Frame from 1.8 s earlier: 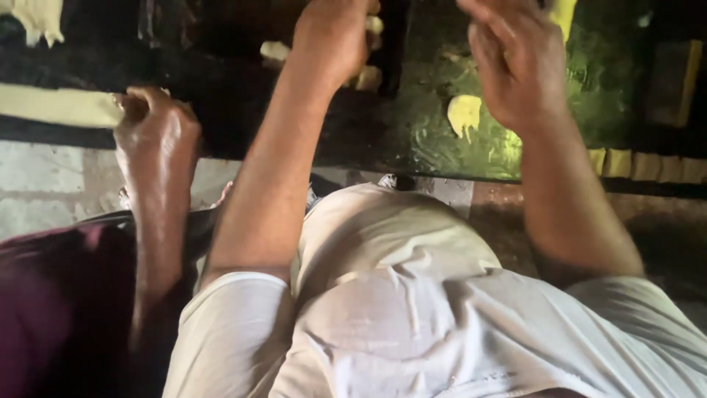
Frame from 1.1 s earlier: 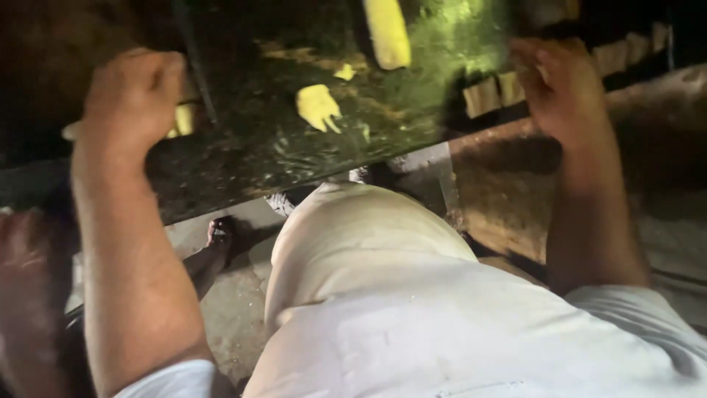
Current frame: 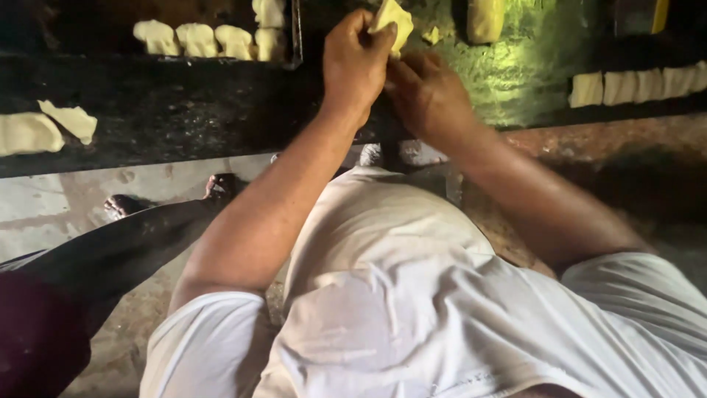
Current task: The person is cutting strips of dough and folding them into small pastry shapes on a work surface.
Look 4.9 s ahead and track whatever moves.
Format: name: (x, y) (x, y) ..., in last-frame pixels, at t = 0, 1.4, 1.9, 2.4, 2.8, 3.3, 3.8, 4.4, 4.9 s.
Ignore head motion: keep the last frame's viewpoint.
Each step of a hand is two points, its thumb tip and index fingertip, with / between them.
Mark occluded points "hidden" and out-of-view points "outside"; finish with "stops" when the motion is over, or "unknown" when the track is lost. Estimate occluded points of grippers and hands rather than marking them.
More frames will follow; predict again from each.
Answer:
pale dough piece: (392, 22) (452, 52) (423, 70) (420, 86) (424, 95) (370, 50) (312, 1) outside outside
pale dough piece: (585, 90) (585, 90) (585, 90) (585, 90) (585, 90) (585, 90) (585, 90) (585, 90) (520, 112)
left hand: (396, 31)/(387, 40) (437, 78)/(420, 70) (417, 70)/(426, 65) (402, 87)/(388, 40) (288, 50)/(279, 18) unknown
right hand: (401, 97)/(396, 82) (453, 64)/(449, 44) (417, 114)/(434, 79) (424, 87)/(425, 72) (429, 102)/(429, 73) outside (476, 71)/(471, 62) (662, 79)/(655, 62) (509, 125)/(513, 112)

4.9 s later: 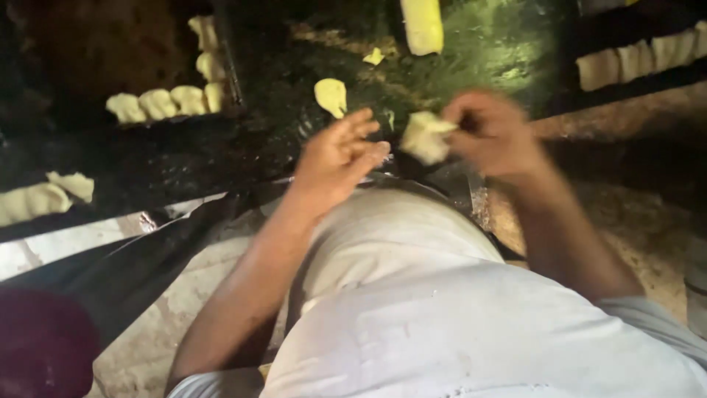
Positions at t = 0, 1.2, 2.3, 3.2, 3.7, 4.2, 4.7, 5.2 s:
pale dough piece: (426, 137) (368, 97) (370, 91) (309, 80) (277, 123) (226, 80) (220, 74) (198, 79)
left hand: (373, 144)/(368, 115) (386, 117)/(375, 109) (383, 113)/(382, 78) (322, 88)/(319, 61) (285, 132)/(244, 84) (201, 72)/(202, 51) (221, 68)/(215, 56) (179, 56)/(191, 50)
right hand: (453, 134)/(454, 119) (381, 82)/(379, 66) (376, 105)/(382, 87) (338, 124)/(334, 95) (301, 116)/(283, 96) (307, 26)/(294, 10) (450, 96)/(442, 82) (625, 68)/(616, 63)

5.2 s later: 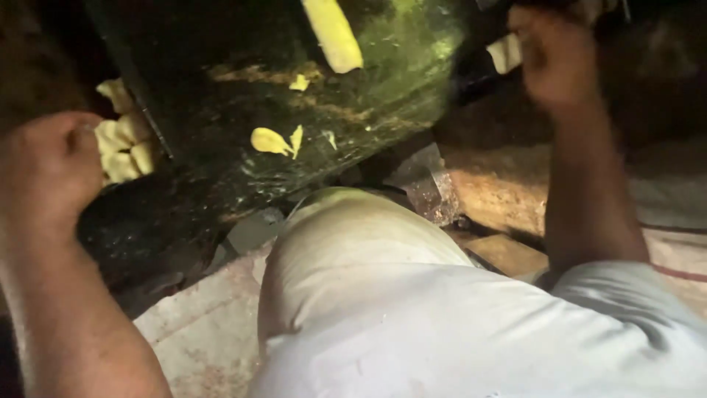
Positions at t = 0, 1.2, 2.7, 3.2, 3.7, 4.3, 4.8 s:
pale dough piece: (505, 53) (317, 151) (310, 141) (218, 123) (128, 105) (73, 127) (73, 127)
left hand: (91, 128)/(103, 118) (306, 154)/(303, 145) (176, 174)/(108, 144) (61, 194)/(3, 196) (116, 106)/(96, 95) (63, 115)/(67, 110) (125, 142)/(119, 127)
right hand: (532, 39)/(523, 35) (324, 150)/(326, 139) (316, 136)/(300, 111) unknown

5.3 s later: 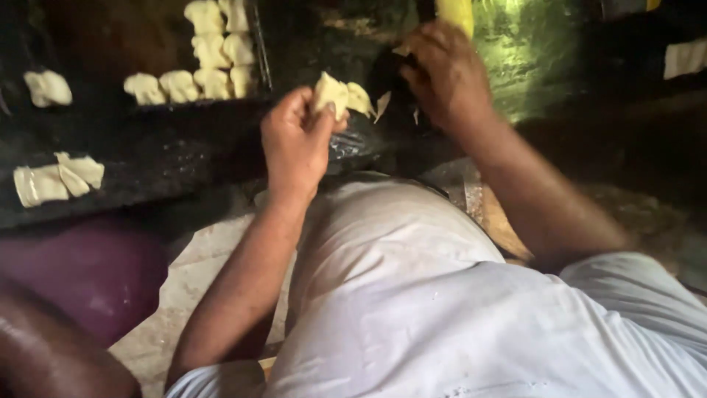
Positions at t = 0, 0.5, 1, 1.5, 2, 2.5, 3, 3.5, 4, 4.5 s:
pale dough piece: (330, 95) (326, 72) (334, 74) (360, 102) (357, 96) (391, 95) (375, 81) (352, 78) (365, 90) (351, 67)
left hand: (335, 106)/(336, 96) (329, 78)/(321, 60) (332, 80)/(330, 65) (376, 124)/(370, 112) (359, 95)/(351, 74) (394, 127)/(374, 86) (384, 91)/(385, 69) (353, 82)/(351, 59) (374, 98)/(363, 73) (312, 100)/(269, 52)
right hand: (405, 69)/(404, 54) (371, 125)/(371, 112) (358, 157)/(346, 147) (370, 101)/(370, 81) (396, 115)/(394, 112) (397, 87)/(401, 72) (392, 112)/(400, 115) (415, 119)/(407, 79) (392, 110)/(396, 104) (359, 63)/(362, 50)

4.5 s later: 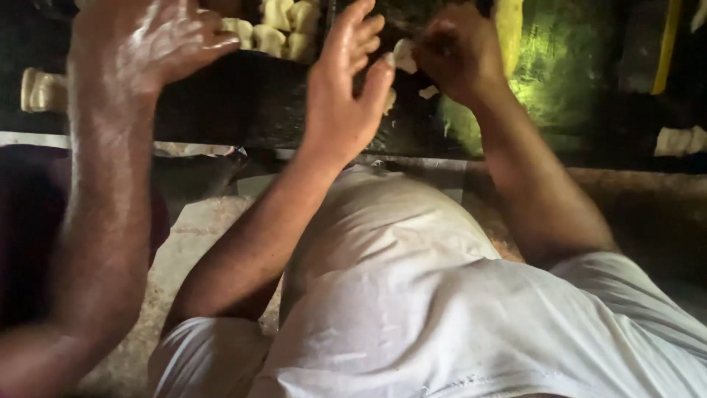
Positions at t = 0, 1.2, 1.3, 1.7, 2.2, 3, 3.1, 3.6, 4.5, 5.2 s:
pale dough piece: (405, 55) (239, 0) outside outside outside stops
pale dough piece: (673, 142) (673, 142) (673, 142) (673, 142) (673, 142) (415, 73) (403, 85) (382, 87) (357, 94) (383, 93)
left hand: (383, 64)/(363, 3) outside outside outside outside (405, 82)/(416, 77) (386, 79)/(400, 81) (396, 116)/(376, 97) (363, 104)/(349, 80) (386, 106)/(383, 109)
right hand: (419, 52)/(426, 39) outside outside (479, 73)/(476, 65) (665, 168)/(666, 167) (415, 117)/(427, 81) (387, 125)/(408, 95) (408, 93)/(404, 76) (393, 84)/(390, 71) (391, 81)/(392, 61)

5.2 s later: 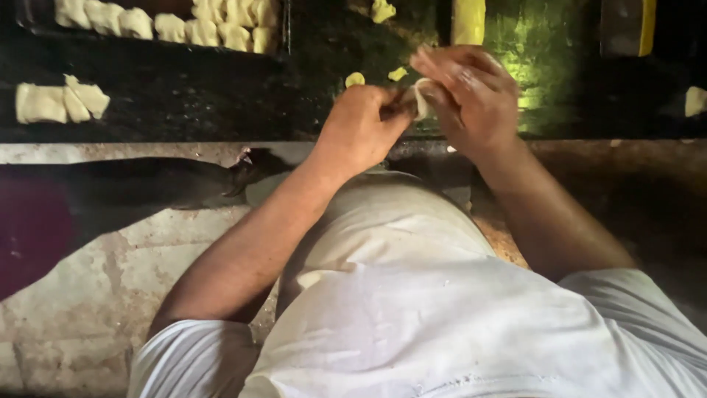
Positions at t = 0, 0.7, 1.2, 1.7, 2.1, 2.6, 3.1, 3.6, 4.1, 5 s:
pale dough piece: (422, 98) (407, 116) (340, 74) (244, 15) (237, 2) outside stops
pale dough piece: (696, 102) (696, 102) (696, 102) (696, 102) (696, 102) (696, 102) (690, 136) (374, 91) (276, 108) (383, 99)
left hand: (413, 110)/(409, 112) (289, 127)/(281, 101) (288, 162)/(281, 141) (288, 181)/(286, 160) (309, 178)/(307, 159) (341, 154)/(350, 134) (416, 148)/(429, 131) (369, 107)/(370, 91) (283, 113)/(274, 119) (398, 122)/(396, 94)
right hand: (420, 84)/(424, 64) (403, 125)/(402, 106) unknown

